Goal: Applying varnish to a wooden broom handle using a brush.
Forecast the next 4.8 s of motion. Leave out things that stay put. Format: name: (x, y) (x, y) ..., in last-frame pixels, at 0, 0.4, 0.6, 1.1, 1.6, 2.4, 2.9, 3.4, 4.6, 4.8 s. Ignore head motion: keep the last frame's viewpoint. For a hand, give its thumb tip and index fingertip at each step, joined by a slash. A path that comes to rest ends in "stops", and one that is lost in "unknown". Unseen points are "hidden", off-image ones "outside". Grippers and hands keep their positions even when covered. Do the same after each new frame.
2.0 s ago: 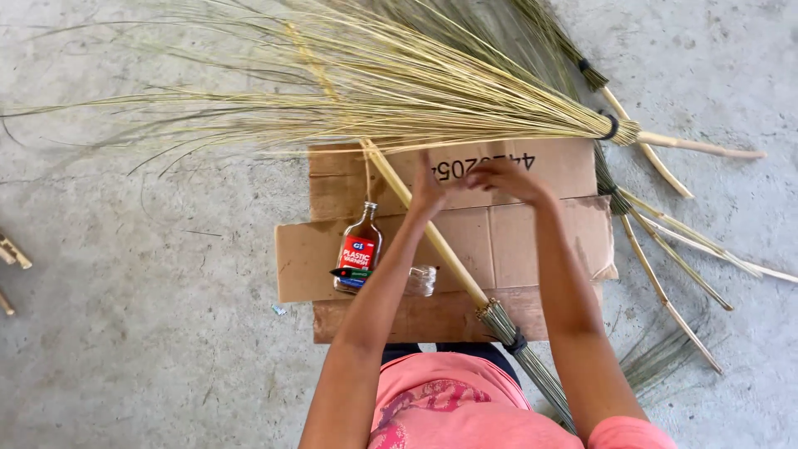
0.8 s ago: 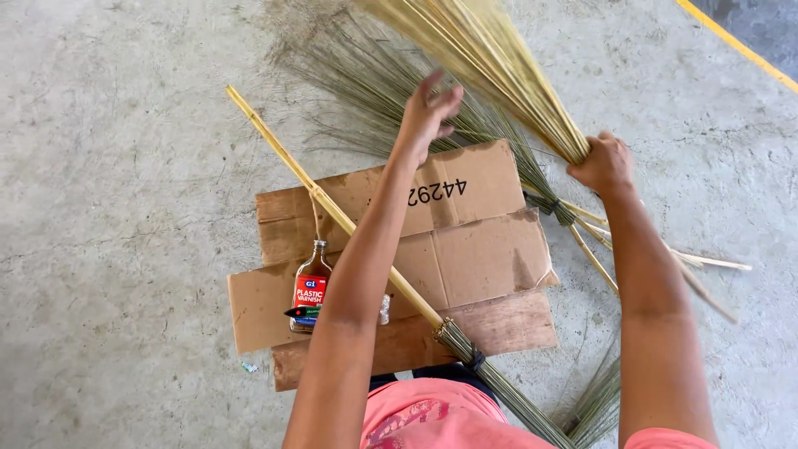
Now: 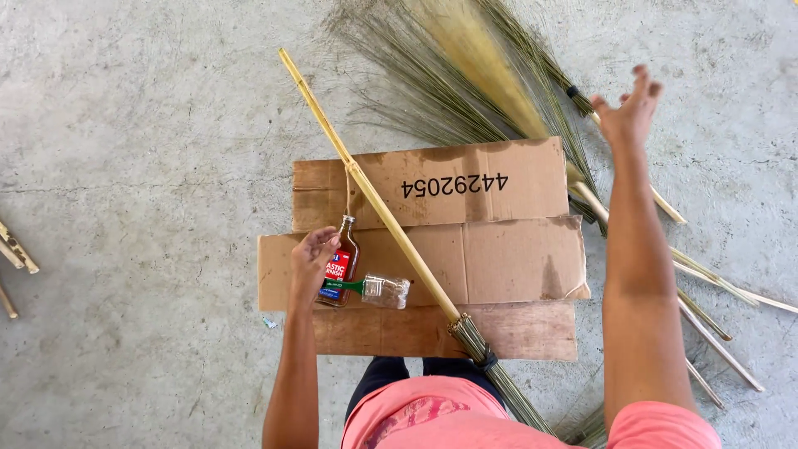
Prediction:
green broom with long bamboo handle: (428, 277) (428, 277) (428, 277) (428, 277) (428, 277) (428, 277) (441, 261) (440, 225) (446, 309) (398, 315)
green and black paintbrush: (355, 287) (355, 287) (346, 281) (343, 268) (354, 265) (366, 263) (333, 266) (273, 228) (184, 269) (89, 320)
clear plastic cup: (387, 292) (387, 292) (387, 283) (381, 266) (388, 262) (380, 259) (368, 258) stops
left hand: (337, 240)/(335, 229) (325, 270)/(320, 257) (321, 268)/(312, 253) (333, 263)/(324, 247) (372, 267)/(366, 254) (367, 250)/(368, 256) (332, 266)/(331, 260) (293, 224)/(283, 224) (225, 209)/(223, 205) (177, 215)/(146, 220)
right hand: (594, 101)/(634, 66) (467, 255)/(472, 235) (405, 292)/(406, 262) (389, 284)/(388, 245) (386, 269)/(400, 238) (388, 265)/(405, 234) (425, 273)/(432, 245) (434, 225)/(444, 214) (445, 279)/(425, 283) (391, 284)/(368, 254)

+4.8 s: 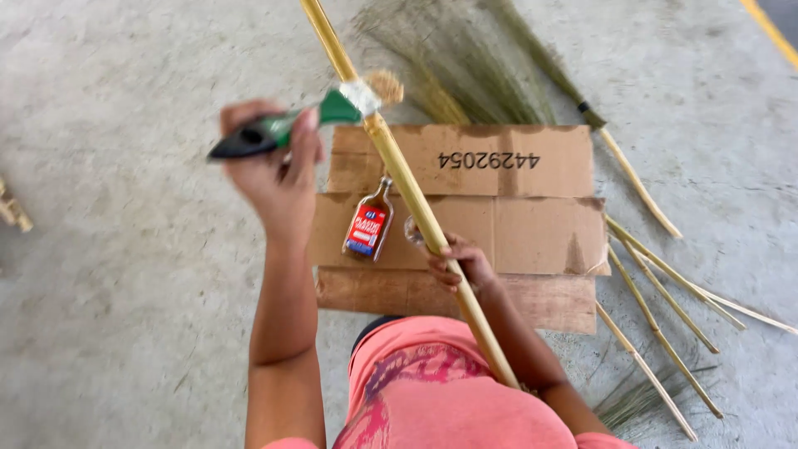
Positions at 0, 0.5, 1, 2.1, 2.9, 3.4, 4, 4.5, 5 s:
green broom with long bamboo handle: (454, 274) (447, 252) (447, 252) (459, 257) (461, 268) (455, 274) (456, 274) (460, 277) (462, 282)
green and black paintbrush: (319, 115) (323, 105) (341, 95) (374, 77) (339, 97) (350, 121) (365, 129) (356, 124) (344, 136)
left hand: (308, 114)/(279, 115) (324, 90)/(314, 97) (352, 82)/(335, 83) (394, 70)/(372, 59) (343, 79)/(331, 86) (359, 106)/(346, 106) (375, 117)/(362, 120) (372, 113)/(361, 123) (355, 123)/(347, 133)
right hand: (443, 249)/(418, 225) (418, 176)/(402, 168) (422, 182)/(404, 181) (426, 208)/(416, 186) (445, 209)/(411, 200) (430, 243)/(421, 217) (432, 239)/(420, 219) (452, 234)/(421, 227) (441, 246)/(419, 233)

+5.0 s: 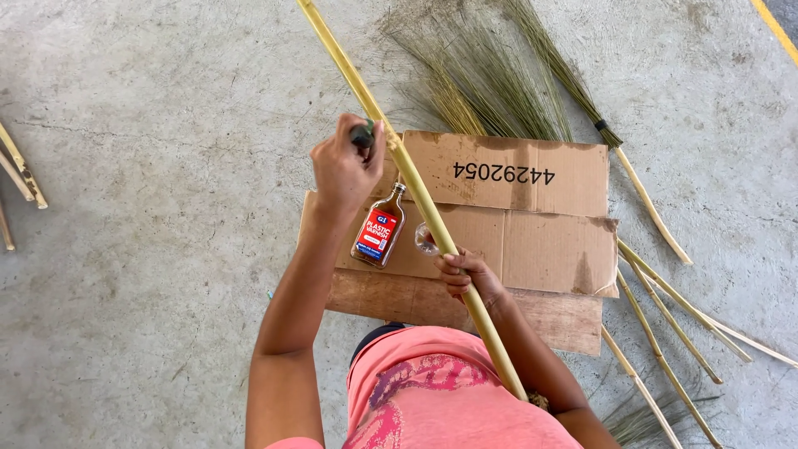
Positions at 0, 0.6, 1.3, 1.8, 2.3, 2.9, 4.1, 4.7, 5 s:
green and black paintbrush: (367, 136) (413, 131) (406, 105) (368, 118) (380, 118) (399, 145) (410, 131) (388, 119) (378, 110)
left hand: (379, 124)/(370, 133) (431, 124)/(413, 120) (413, 95)/(397, 91) (384, 106)/(374, 117) (390, 102)/(379, 111) (420, 139)/(404, 143) (425, 121)/(411, 132) (404, 106)/(389, 117) (379, 120)/(378, 107)
right hand: (451, 254)/(429, 239) (457, 239)/(431, 244) (442, 255)/(438, 238) (446, 253)/(455, 224) (459, 231)/(437, 226) (452, 231)/(446, 209) (454, 230)/(442, 219) (451, 230)/(439, 231) (453, 232)/(454, 207)

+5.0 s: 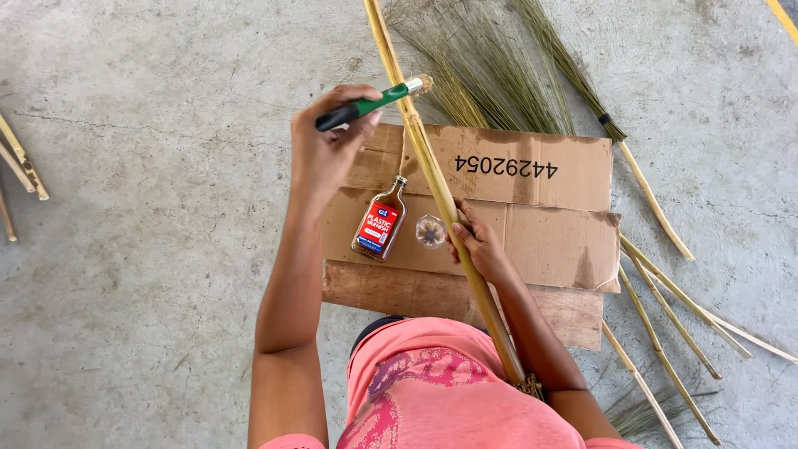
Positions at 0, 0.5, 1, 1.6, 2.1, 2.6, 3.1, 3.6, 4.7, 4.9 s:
green broom with long bamboo handle: (474, 274) (479, 274) (478, 277) (479, 281) (478, 281) (477, 285) (480, 286) (484, 288) (483, 271) (479, 272)
green and black paintbrush: (377, 102) (392, 135) (419, 161) (391, 133) (387, 140) (388, 151) (381, 157) (372, 163) (364, 109) (359, 148)
left hand: (378, 113)/(376, 99) (390, 124)/(389, 129) (427, 158)/(422, 157) (396, 133)/(392, 135) (396, 137)/(393, 141) (395, 150)/(391, 153) (388, 163)/(384, 160) (378, 168)/(374, 160) (369, 108)/(363, 101) (368, 138)/(363, 139)
right hand: (455, 226)/(457, 200) (463, 217)/(450, 194) (460, 221)/(450, 199) (468, 217)/(438, 217) (468, 221)/(441, 223) (467, 225)/(444, 232) (469, 224)/(454, 239) (471, 224)/(454, 238) (465, 213)/(439, 209) (465, 213)/(437, 208)

